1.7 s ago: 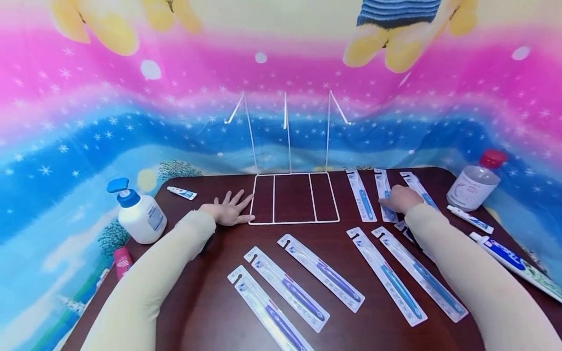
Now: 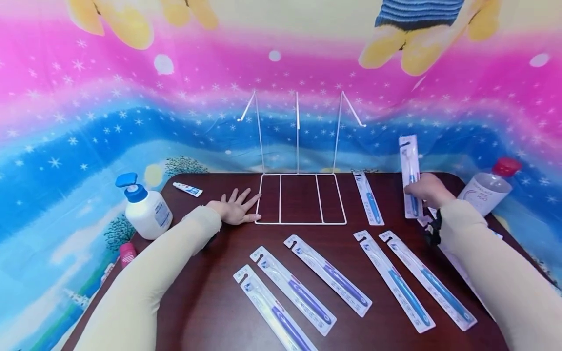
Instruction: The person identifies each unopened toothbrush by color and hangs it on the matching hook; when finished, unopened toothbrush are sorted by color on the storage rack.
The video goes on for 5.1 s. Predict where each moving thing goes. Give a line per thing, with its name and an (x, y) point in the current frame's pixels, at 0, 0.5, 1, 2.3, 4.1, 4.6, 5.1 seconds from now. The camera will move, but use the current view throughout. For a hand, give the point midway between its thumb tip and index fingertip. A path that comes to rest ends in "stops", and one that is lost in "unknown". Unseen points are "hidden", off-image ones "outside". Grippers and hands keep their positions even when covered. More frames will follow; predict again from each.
packaged blue toothbrush: (394, 184) (398, 164) (370, 165) (344, 130) (337, 127) stops

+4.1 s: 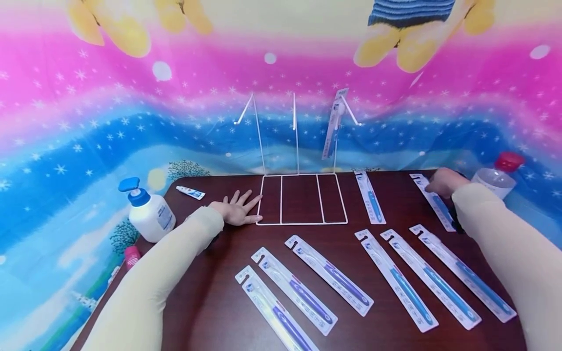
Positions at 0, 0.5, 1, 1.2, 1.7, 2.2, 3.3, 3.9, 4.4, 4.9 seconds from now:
packaged blue toothbrush: hidden hidden (423, 194) (421, 181) (387, 158) (366, 166) (343, 134) (340, 131) stops

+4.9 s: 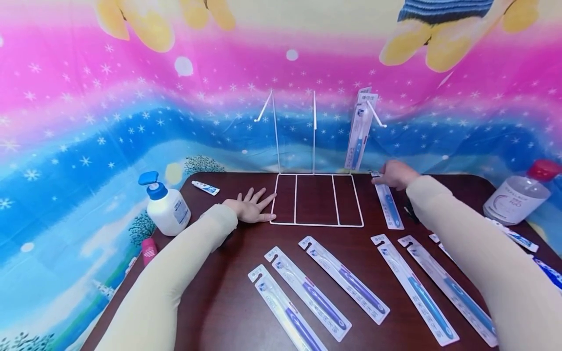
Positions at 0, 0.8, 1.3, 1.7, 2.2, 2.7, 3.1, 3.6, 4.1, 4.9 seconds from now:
packaged blue toothbrush: (387, 202) (407, 194) (424, 187) (417, 172) (391, 168) (380, 162) (370, 147) (368, 140) stops

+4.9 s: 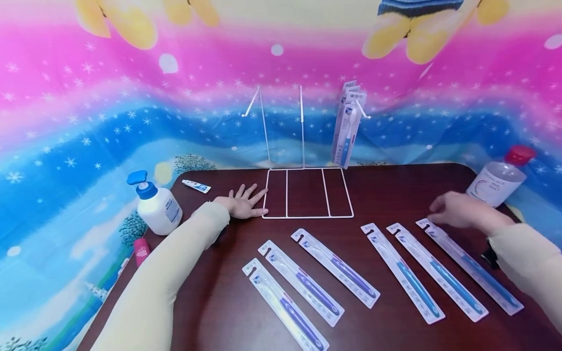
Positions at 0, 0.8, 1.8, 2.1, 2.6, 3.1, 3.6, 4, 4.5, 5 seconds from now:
packaged blue toothbrush: (469, 265) (471, 265) (407, 174) (382, 159) (370, 154) (359, 144) (356, 139) (354, 138) (353, 138) (351, 141)
right hand: (422, 214) (442, 245) (391, 162) (368, 151) (361, 143) (353, 134) (351, 131) (350, 133) (353, 137) (383, 186)

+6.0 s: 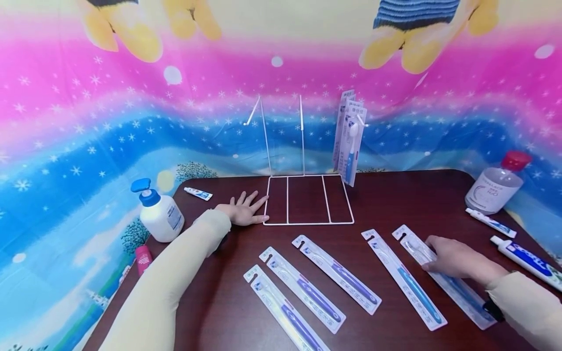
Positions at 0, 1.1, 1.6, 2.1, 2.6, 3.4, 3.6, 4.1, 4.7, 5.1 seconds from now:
packaged blue toothbrush: (443, 275) (383, 168) (368, 161) (360, 155) (356, 153) (349, 152) stops
packaged blue toothbrush: (404, 279) (404, 279) (404, 279) (404, 279) (404, 279) (404, 279) (404, 278) (416, 279) (392, 180) (371, 165)
right hand: (419, 256) (375, 160) (360, 151) (351, 149) (348, 151) (368, 229) (381, 254) (389, 258) (382, 174) (363, 157)

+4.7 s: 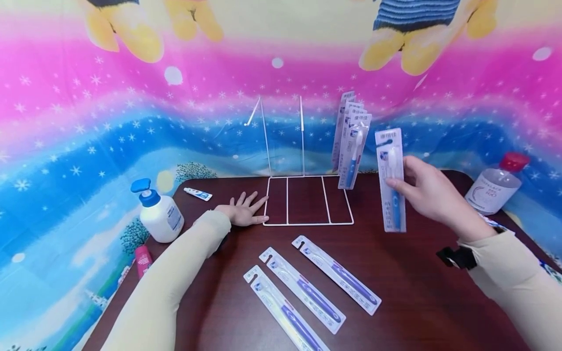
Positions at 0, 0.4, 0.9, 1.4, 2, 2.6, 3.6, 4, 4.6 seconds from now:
packaged blue toothbrush: (392, 180) (371, 165) (363, 163) (357, 158) (353, 157) stops
packaged purple toothbrush: (336, 274) (336, 274) (336, 274) (336, 274) (336, 274) (336, 274) (344, 255) (329, 209) (310, 172)
right hand: (381, 174) (363, 158) (356, 156) (350, 157) (354, 167) (332, 233) (328, 247) (319, 204) (305, 168)

